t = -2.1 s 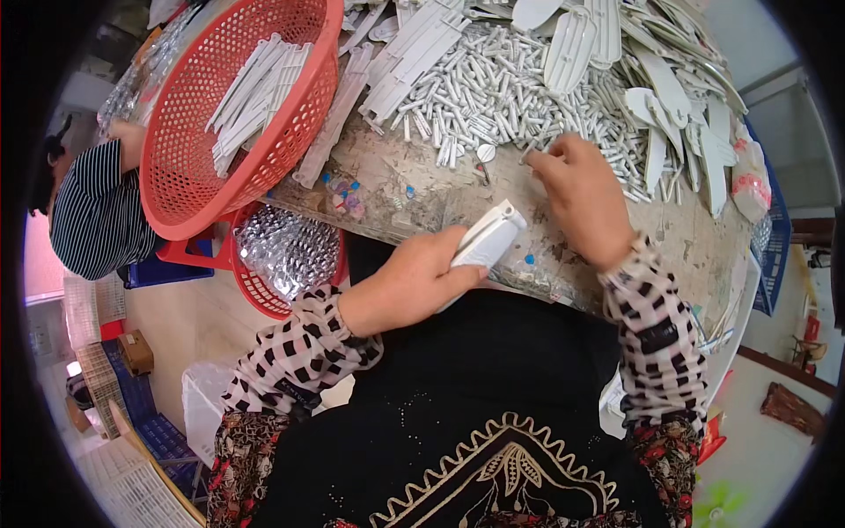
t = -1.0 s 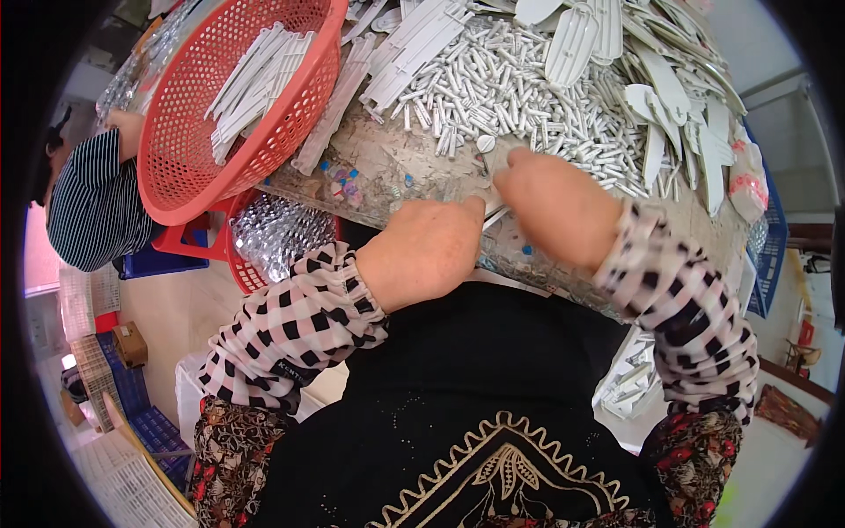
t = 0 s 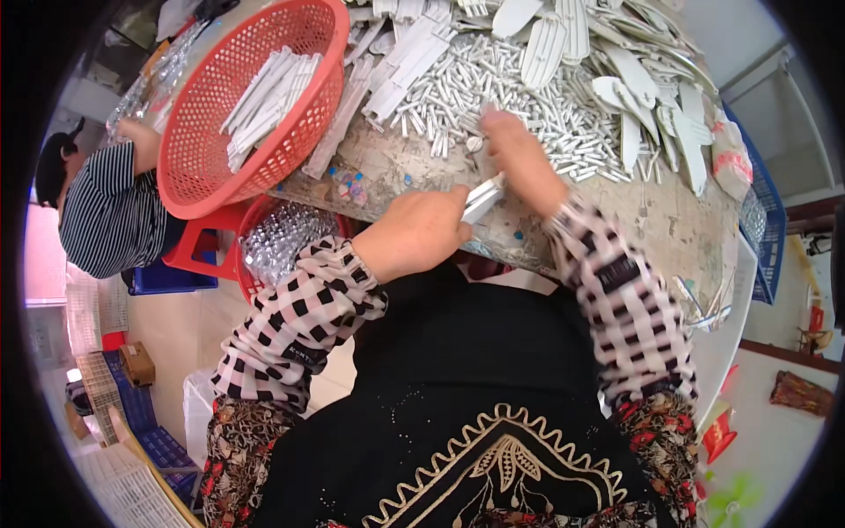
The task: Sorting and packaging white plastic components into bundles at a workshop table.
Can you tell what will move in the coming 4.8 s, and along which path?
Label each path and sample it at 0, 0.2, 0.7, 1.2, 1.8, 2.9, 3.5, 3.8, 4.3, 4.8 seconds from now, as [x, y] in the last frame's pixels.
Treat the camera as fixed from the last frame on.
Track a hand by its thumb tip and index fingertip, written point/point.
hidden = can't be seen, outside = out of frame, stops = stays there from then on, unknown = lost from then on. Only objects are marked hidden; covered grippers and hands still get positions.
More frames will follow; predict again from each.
white hinged plastic assembly: [478, 202] [493, 224] [658, 291] [767, 278] [707, 286] [638, 319] [625, 326] [755, 300] [761, 332] hidden
left hand: [464, 228]/[452, 205] [514, 212]/[512, 198] [662, 282]/[654, 288] [626, 282]/[620, 301] [608, 273]/[607, 291] [615, 253]/[641, 257] [607, 269]/[635, 275] [600, 244]/[615, 255] [489, 168]/[520, 179] [397, 95]/[395, 70]
right hand: [486, 116]/[486, 129] [554, 220]/[539, 221] [642, 332]/[642, 322] [741, 326]/[737, 329] [703, 326]/[705, 332] [633, 386]/[612, 353] [606, 388]/[616, 357] [722, 342]/[719, 342] [737, 356]/[731, 358] [688, 185]/[689, 174]

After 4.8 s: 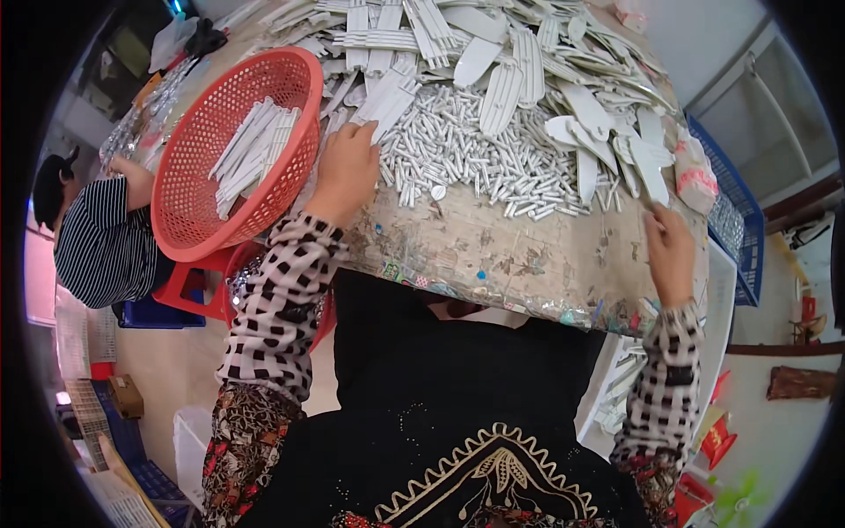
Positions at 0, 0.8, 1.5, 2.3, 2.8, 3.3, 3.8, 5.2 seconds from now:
white ribbed plastic strip: [384, 106] [379, 107] [504, 243] [460, 257] [461, 272] [469, 268] [466, 285] [483, 293]
white oval plastic plate: hidden [643, 161] [577, 244] [561, 258] [557, 264] [509, 254] [500, 273] [488, 306]
left hand: [376, 146]/[374, 122] [387, 133]/[375, 127] [455, 220]/[475, 162] [448, 197]/[497, 204] [478, 220]/[505, 207] [470, 226]/[491, 201] [478, 269]/[488, 224] [488, 330]/[485, 303]
right hand: [651, 216]/[653, 205] [627, 185]/[626, 156] [541, 272]/[531, 263] [589, 272]/[572, 246] [579, 248]/[546, 235] [503, 304]/[514, 262] [505, 327]/[512, 267] [516, 300]/[516, 285]

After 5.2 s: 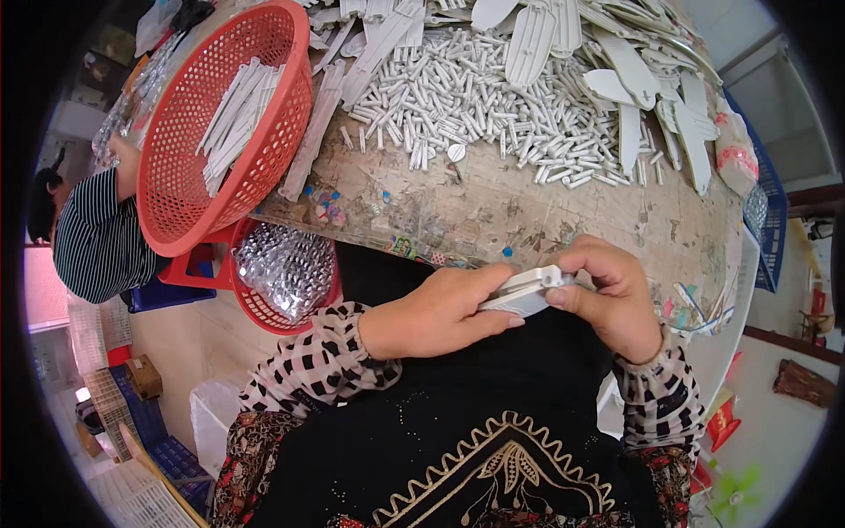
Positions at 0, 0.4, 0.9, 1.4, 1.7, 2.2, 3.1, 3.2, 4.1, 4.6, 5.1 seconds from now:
white ribbed plastic strip: [512, 284] [474, 218] [477, 206] [478, 202] [479, 204] [480, 206] [660, 296] [685, 299] hidden hidden hidden
white oval plastic plate: [519, 302] [480, 232] [479, 216] [480, 214] [478, 214] [480, 215] [670, 300] [694, 304] hidden hidden hidden
white oval plastic plate: [630, 139] [630, 139] [630, 139] [630, 139] [630, 139] [630, 139] [630, 139] [630, 139] [630, 139] [630, 139] [625, 156]
small white plastic pin: hidden hidden [515, 178] [506, 194] [506, 195] [507, 197] [665, 232] [695, 239] hidden hidden hidden
left hand: [515, 324]/[511, 290] [471, 252]/[454, 235] [457, 236]/[451, 217] [460, 231]/[451, 212] [459, 233]/[450, 214] [452, 234]/[450, 221] [633, 300]/[633, 293] [628, 311]/[627, 306] [619, 330]/[615, 343] [611, 334]/[613, 342] [574, 263]/[582, 250]
right hand: [552, 294]/[552, 275] [555, 152]/[538, 138] [536, 180]/[531, 170] [528, 195]/[519, 183] [510, 205]/[501, 194] [463, 127]/[476, 139] [645, 338]/[647, 322] [670, 339]/[675, 326] [737, 333]/[734, 334] [722, 307]/[735, 294] [623, 129]/[638, 133]

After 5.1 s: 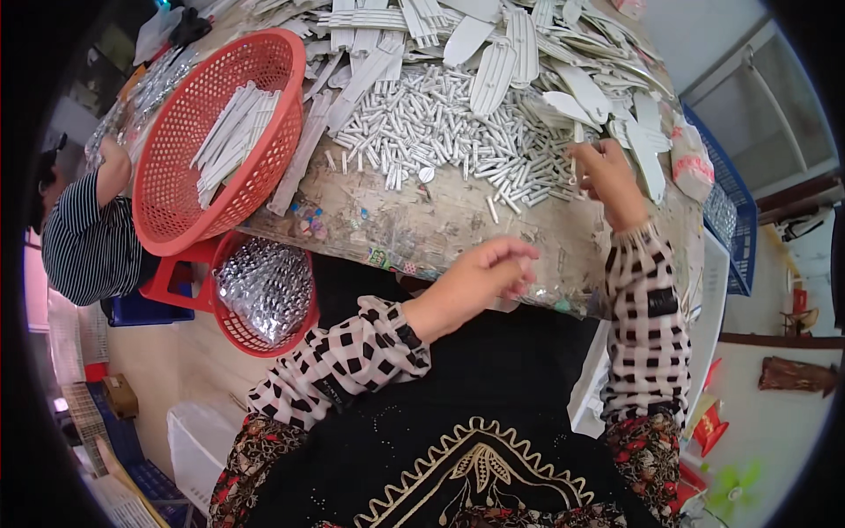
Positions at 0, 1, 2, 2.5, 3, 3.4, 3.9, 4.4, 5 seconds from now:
white ribbed plastic strip: [301, 152] [301, 152] [407, 220] [415, 254] [444, 237] [452, 242] [462, 257] [459, 247] [472, 281]
white oval plastic plate: [573, 170] [561, 204] [480, 206] [492, 249] [494, 258] [502, 239] [491, 246] [481, 240] [479, 301]
left hand: [530, 266]/[539, 255] [356, 173]/[356, 150] [377, 242]/[395, 217] [417, 290]/[437, 277] [408, 184]/[429, 166] [440, 194]/[473, 177] [461, 233]/[476, 190] [476, 225]/[480, 196] [479, 321]/[473, 294]
right hand: [573, 147]/[588, 150] [559, 235]/[570, 189] [482, 218]/[458, 218] [500, 275]/[460, 256] [489, 305]/[466, 269] [489, 299]/[517, 218] [479, 309]/[499, 233] [466, 297]/[488, 221] [509, 288]/[513, 277]

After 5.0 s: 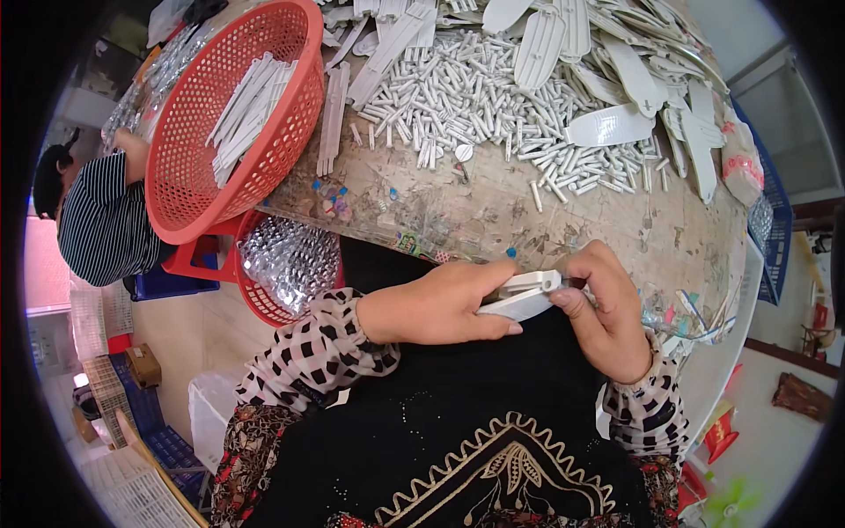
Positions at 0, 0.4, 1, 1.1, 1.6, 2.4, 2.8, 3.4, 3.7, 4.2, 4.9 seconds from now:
white ribbed plastic strip: [512, 284] [478, 239] [481, 218] [480, 218] [480, 218] [487, 227] [674, 288] hidden hidden hidden hidden
white oval plastic plate: [518, 305] [487, 252] [486, 229] [486, 229] [486, 228] [487, 220] [672, 283] hidden hidden hidden hidden
small white plastic pin: [536, 195] [534, 193] [520, 197] [519, 199] [515, 178] [507, 139] [681, 225] hidden hidden hidden hidden
left hand: [515, 324]/[510, 292] [480, 276]/[465, 254] [462, 249]/[459, 231] [462, 249]/[459, 231] [463, 250]/[458, 233] [512, 217]/[505, 190] [664, 285]/[654, 278] [633, 328]/[624, 342] [630, 336]/[620, 354] [624, 340]/[619, 354] [541, 243]/[551, 242]
right hand: [551, 294]/[557, 282] [540, 209]/[541, 190] [514, 206]/[517, 186] [513, 208]/[516, 189] [520, 189]/[517, 189] [553, 227]/[549, 207] [660, 338]/[664, 328] [779, 418]/[783, 406] [753, 378]/[751, 373] [721, 382]/[737, 376] [620, 94]/[631, 77]

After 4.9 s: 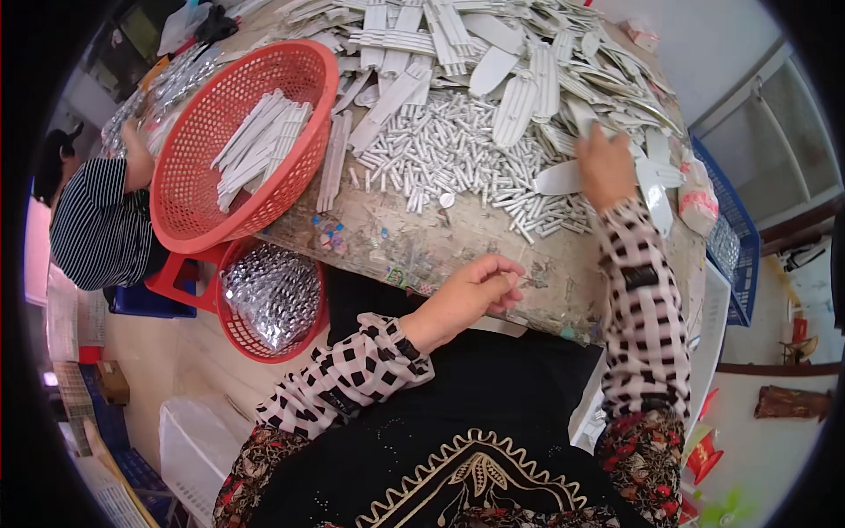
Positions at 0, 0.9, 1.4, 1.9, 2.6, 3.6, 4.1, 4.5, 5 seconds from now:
white ribbed plastic strip: [334, 160] [334, 152] [384, 178] [471, 285] [473, 261] [487, 279] [495, 261] [493, 296] [480, 257]
white oval plastic plate: [588, 123] [521, 259] [524, 263] [526, 256] [548, 288] [517, 277] [512, 264] [496, 313] [482, 267]
left hand: [513, 275]/[522, 275] [340, 197]/[333, 173] [350, 249]/[348, 217] [442, 280]/[467, 276] [491, 259]/[502, 231] [497, 270]/[509, 228] [502, 283]/[510, 251] [488, 331]/[484, 309] [462, 284]/[451, 272]
right hand: [584, 147]/[594, 132] [512, 294]/[525, 261] [519, 295]/[502, 266] [517, 314]/[497, 262] [532, 335]/[552, 267] [502, 345]/[516, 273] [517, 295]/[537, 244] [527, 298]/[528, 288] [527, 243]/[527, 217]

